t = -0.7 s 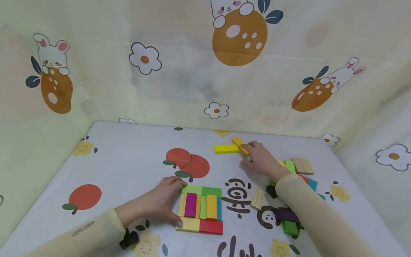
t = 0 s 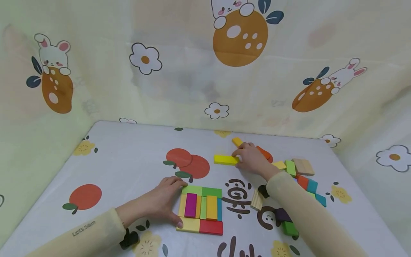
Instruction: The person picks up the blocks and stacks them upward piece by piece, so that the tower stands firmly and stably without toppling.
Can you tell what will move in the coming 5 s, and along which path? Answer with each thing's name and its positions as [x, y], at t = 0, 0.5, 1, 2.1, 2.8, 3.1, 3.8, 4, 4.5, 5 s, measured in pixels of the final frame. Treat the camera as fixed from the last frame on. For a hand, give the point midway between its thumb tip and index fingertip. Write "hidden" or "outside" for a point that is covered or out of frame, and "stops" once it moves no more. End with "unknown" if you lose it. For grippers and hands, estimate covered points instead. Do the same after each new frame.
long bright yellow block: [226, 160] [227, 169] [217, 173] [202, 196] stops
long amber block: [238, 143] [238, 143] [238, 143] [238, 143] [238, 143] [238, 143] [238, 143] [242, 146] [242, 146] [226, 172]
right hand: [240, 161] [243, 170] [235, 176] [221, 197] [222, 198] [222, 198] [244, 158] [253, 155] [254, 156] [242, 172]

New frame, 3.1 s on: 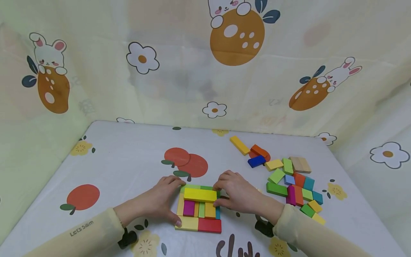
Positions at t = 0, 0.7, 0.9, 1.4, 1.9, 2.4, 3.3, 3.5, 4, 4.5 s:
long amber block: [240, 145] [240, 145] [239, 144] [240, 144] [224, 171] [223, 173] [200, 207] stops
right hand: [220, 196] [242, 157] [250, 154] [252, 154] [240, 170] [239, 172] [221, 206] [220, 207] [220, 207] [215, 200]

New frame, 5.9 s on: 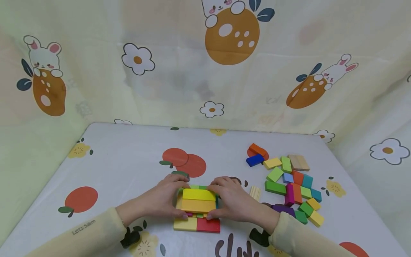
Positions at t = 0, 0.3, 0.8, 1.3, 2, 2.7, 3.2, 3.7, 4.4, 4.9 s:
dark blue block: [254, 160] [254, 160] [254, 160] [254, 160] [254, 160] [254, 160] [254, 160] [253, 160] [241, 170] [232, 170]
right hand: [213, 201] [213, 200] [212, 200] [215, 200] [215, 201] [216, 201] [215, 200] [257, 159] [249, 169] [238, 171]

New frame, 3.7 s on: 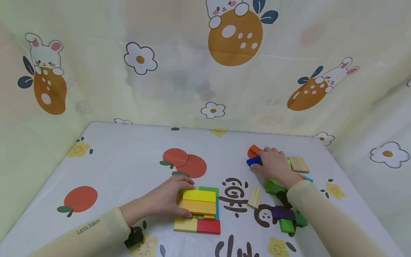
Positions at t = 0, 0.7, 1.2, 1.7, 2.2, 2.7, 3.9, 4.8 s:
dark blue block: [254, 161] [242, 171] [233, 171] [197, 198] stops
right hand: [257, 160] [250, 171] [239, 173] [206, 197] [205, 198] [217, 201] [217, 201] unknown

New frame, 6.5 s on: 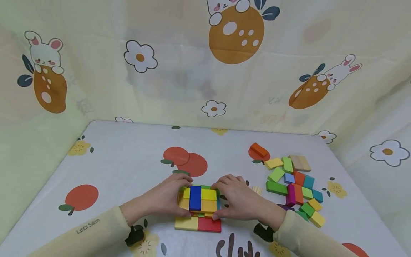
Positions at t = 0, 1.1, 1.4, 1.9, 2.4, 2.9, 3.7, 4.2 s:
red-orange block: [259, 150] [252, 152] [251, 155] [247, 159] [212, 192] [207, 199] stops
right hand: [218, 197] [258, 153] [257, 156] [251, 160] [221, 190] [216, 198] [215, 198] [217, 194]

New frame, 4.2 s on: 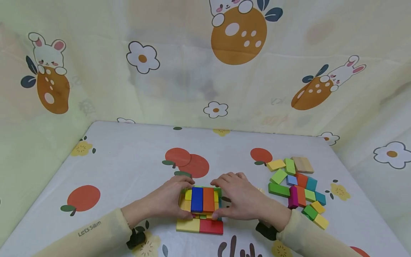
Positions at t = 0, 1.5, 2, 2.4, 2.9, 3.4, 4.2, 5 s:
striped natural wood block: hidden [236, 186] [204, 188] stops
light green block: [279, 176] [279, 176] [279, 176] [279, 176] [279, 176] [277, 177] [260, 181] [214, 196]
right hand: [219, 195] [247, 189] [219, 189] [217, 191] [226, 182] [279, 171] [272, 180] [231, 197]

